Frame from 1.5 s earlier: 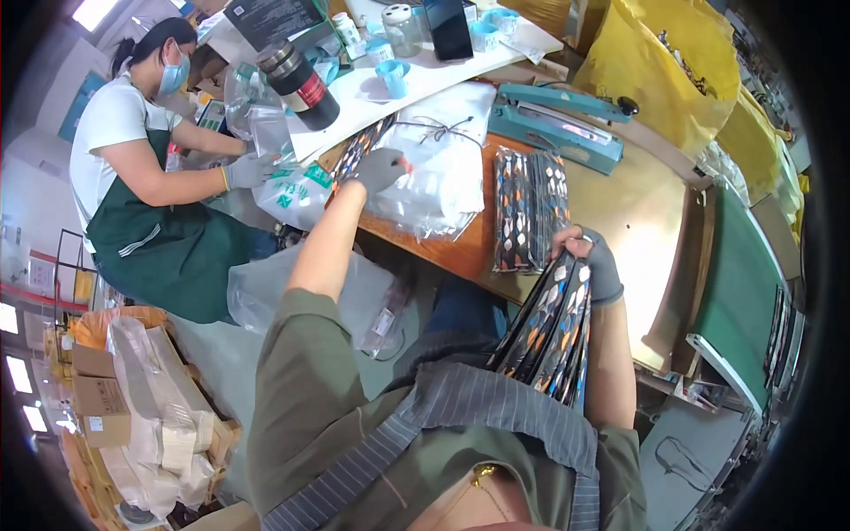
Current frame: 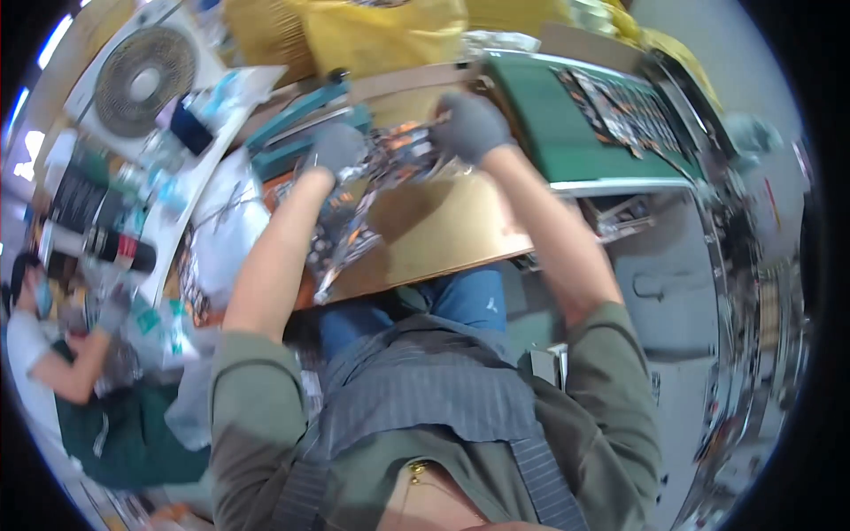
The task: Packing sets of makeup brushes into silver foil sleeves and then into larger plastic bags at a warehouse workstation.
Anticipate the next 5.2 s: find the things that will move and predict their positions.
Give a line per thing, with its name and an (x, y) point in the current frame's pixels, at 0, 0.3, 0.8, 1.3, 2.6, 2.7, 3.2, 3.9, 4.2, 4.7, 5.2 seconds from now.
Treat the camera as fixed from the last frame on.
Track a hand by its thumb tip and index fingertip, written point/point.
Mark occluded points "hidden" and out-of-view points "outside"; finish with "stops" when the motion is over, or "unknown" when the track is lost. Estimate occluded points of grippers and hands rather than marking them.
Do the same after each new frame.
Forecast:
bundle of patterned sleeved sticks: (402, 153) (400, 131) (417, 169) (449, 193) (368, 156) (349, 157) (332, 188) (334, 192) (284, 218) stops
few patterned sleeves: hidden hidden hidden hidden hidden hidden hidden hidden hidden (415, 253) (396, 211)
left hand: (365, 135)/(363, 129) (368, 115)/(363, 119) (389, 153)/(392, 159) (436, 136)/(431, 135) (356, 112)/(363, 114) (342, 122)/(336, 97) (322, 170)/(320, 173) (318, 171)/(319, 176) (265, 184)/(255, 182) (423, 239)/(439, 251) (397, 253)/(416, 275)
right hand: (437, 125)/(443, 118) (417, 102)/(423, 96) (380, 232)/(386, 239) (465, 144)/(471, 135) (404, 100)/(421, 80) (387, 112)/(402, 115) (303, 69)/(319, 64) (347, 99)/(355, 97) (422, 161)/(431, 140) (456, 251)/(447, 228) (412, 223)/(408, 224)

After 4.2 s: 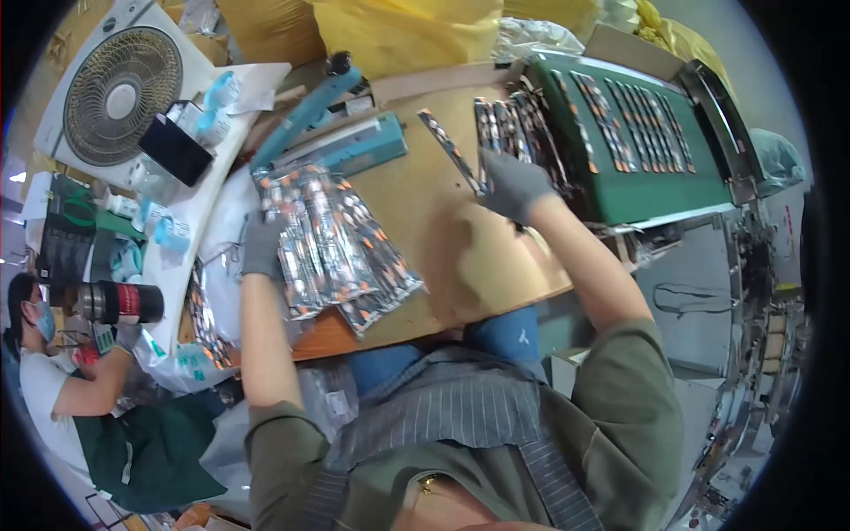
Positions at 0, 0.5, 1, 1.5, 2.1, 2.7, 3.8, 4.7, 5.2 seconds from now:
few patterned sleeves: hidden (475, 309) (468, 279) (407, 301) (448, 300) (491, 305) (513, 305) (457, 244) outside
bare wooden sticks: hidden hidden hidden (598, 160) (532, 157) (535, 264) (663, 182) hidden hidden
left hand: (292, 202)/(278, 196) (487, 297)/(500, 306) (467, 327)/(483, 349) (419, 314)/(440, 327) (447, 337)/(461, 348) (466, 327)/(479, 346) (491, 318)/(489, 336) (450, 277)/(447, 254) outside
right hand: (479, 185)/(490, 159) (524, 317)/(518, 293) (483, 290)/(478, 290) (558, 229)/(546, 226) (555, 170)/(510, 189) (521, 282)/(500, 281) (691, 146)/(675, 151) (741, 326)/(744, 325) (726, 325)/(738, 328)

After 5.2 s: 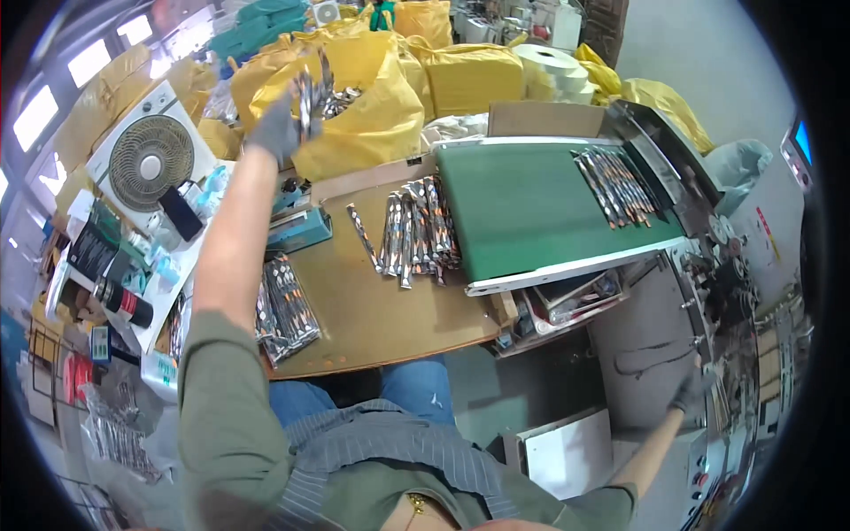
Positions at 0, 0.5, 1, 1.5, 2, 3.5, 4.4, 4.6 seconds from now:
bundle of patterned sleeved sticks: (417, 230) (419, 239) (464, 240) (450, 241) (382, 272) (305, 379) (356, 366) (364, 359)
left hand: (293, 95)/(309, 100) (278, 265)/(281, 258) (196, 318)/(191, 321) (196, 310)/(195, 309) (372, 239)/(376, 256) (190, 282)/(192, 279) (334, 404)/(320, 402) (337, 330)/(322, 333)
right hand: (697, 363)/(716, 362) (417, 213)/(430, 186) (464, 215)/(495, 204) (461, 219)/(482, 229) (372, 244)/(379, 247) (262, 318)/(263, 303) (353, 388)/(359, 367) (364, 317)/(369, 311)

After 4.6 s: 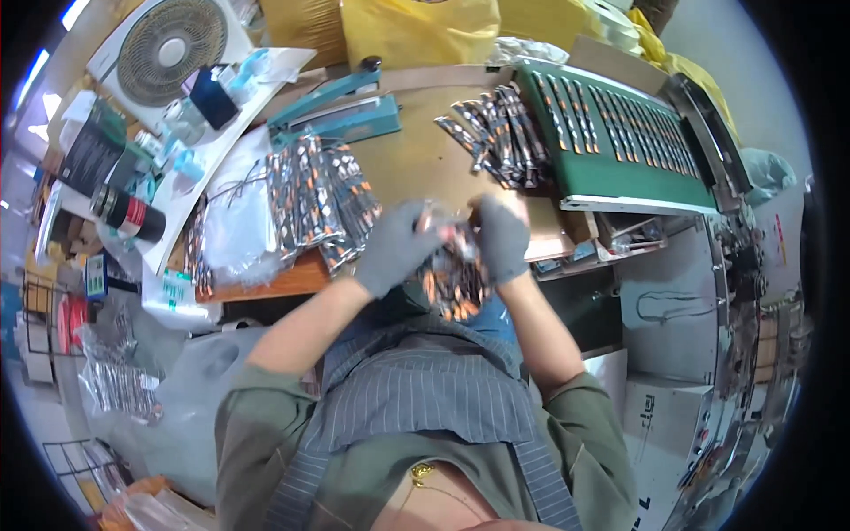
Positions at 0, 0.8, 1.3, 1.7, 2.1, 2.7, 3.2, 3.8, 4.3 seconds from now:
bundle of patterned sleeved sticks: (301, 195) (301, 195) (301, 195) (301, 195) (301, 195) (301, 195) (354, 199) (164, 333) (257, 376)
bundle of patterned sleeved sticks: (452, 268) (455, 155) (400, 158) (392, 187) (375, 167) (371, 165) (277, 273) (134, 313) (258, 363)
teal heat sealer: (333, 113) (333, 113) (333, 113) (330, 105) (346, 112) (343, 105) (350, 107) stops
large clear plastic bag: (212, 378) (212, 378) (212, 378) (212, 378) (212, 378) (212, 378) (212, 378) (215, 405) (251, 385)
left hand: (442, 232)/(417, 236) (400, 106)/(396, 113) (401, 90)/(397, 74) (382, 156)/(377, 153) (367, 134)/(366, 146) (364, 133)/(365, 144) (274, 264)/(259, 250) (180, 401)/(168, 413) (244, 456)/(256, 452)
right hand: (462, 219)/(468, 212) (522, 110)/(522, 112) (450, 110)/(466, 117) (372, 54)/(386, 54) (400, 75)/(411, 78) (397, 72)/(411, 75) (373, 188)/(370, 185) (177, 340)/(159, 314) (244, 332)/(242, 325)

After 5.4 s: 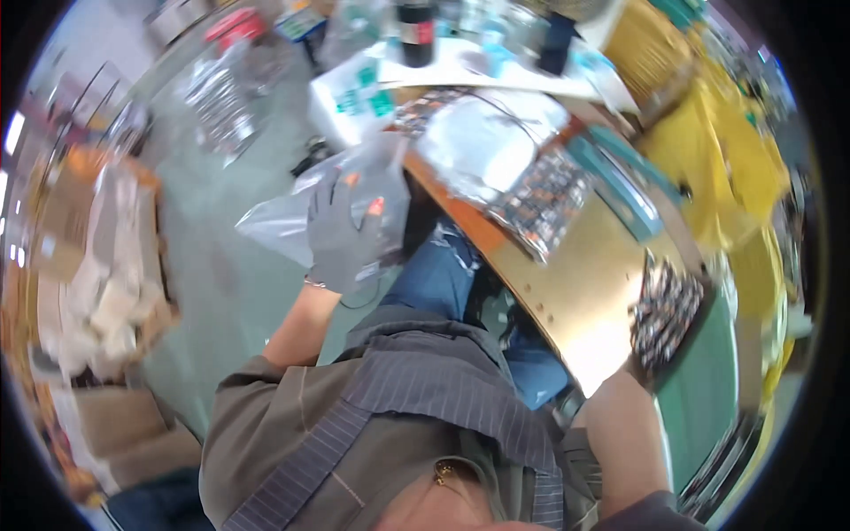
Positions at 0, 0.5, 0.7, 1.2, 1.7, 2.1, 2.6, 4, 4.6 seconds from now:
bundle of patterned sleeved sticks: (667, 312) (667, 312) (643, 280) (605, 285) (599, 248) (524, 315) (509, 317) (592, 227) (614, 259)
left hand: (362, 204)/(334, 178) (585, 240)/(588, 210) (602, 260)/(597, 238) (629, 243)/(615, 259) (608, 271)/(623, 204) (546, 285)/(560, 282) (454, 94)/(449, 104) (615, 187)/(608, 181) (636, 197)/(634, 199)

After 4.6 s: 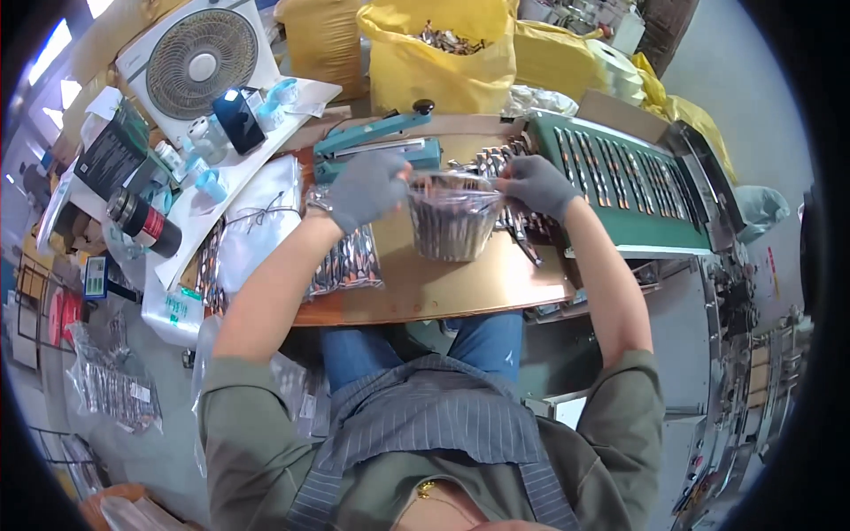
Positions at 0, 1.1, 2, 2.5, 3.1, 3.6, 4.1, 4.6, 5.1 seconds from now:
clear pack of patterned sleeves: (345, 259) (345, 259) (343, 250) (239, 340) (247, 401) hidden hidden hidden hidden
bundle of patterned sleeved sticks: (453, 215) (401, 217) (342, 234) (224, 329) (240, 394) hidden hidden hidden hidden
bundle of patterned sleeved sticks: (521, 199) (521, 199) (521, 199) (521, 199) (521, 199) (521, 199) (505, 194) (487, 207) (410, 286)
large clear plastic bag: (286, 392) (286, 392) (286, 392) (223, 419) (230, 415) (242, 369) stops
left hand: (409, 171)/(413, 170) (377, 189)/(371, 198) (338, 221)/(314, 230) (211, 421)/(188, 416) (197, 456)/(208, 454) (164, 414)/(158, 414) (456, 190)/(440, 175) (475, 176)/(475, 204) (431, 301)/(407, 265)
right hand: (505, 175)/(510, 171) (412, 117)/(423, 116) (358, 235)/(368, 225) (242, 302)/(232, 310) (221, 371)/(237, 380) (383, 218)/(387, 184) (503, 168)/(533, 150) (489, 182)/(505, 198) (421, 282)/(411, 259)

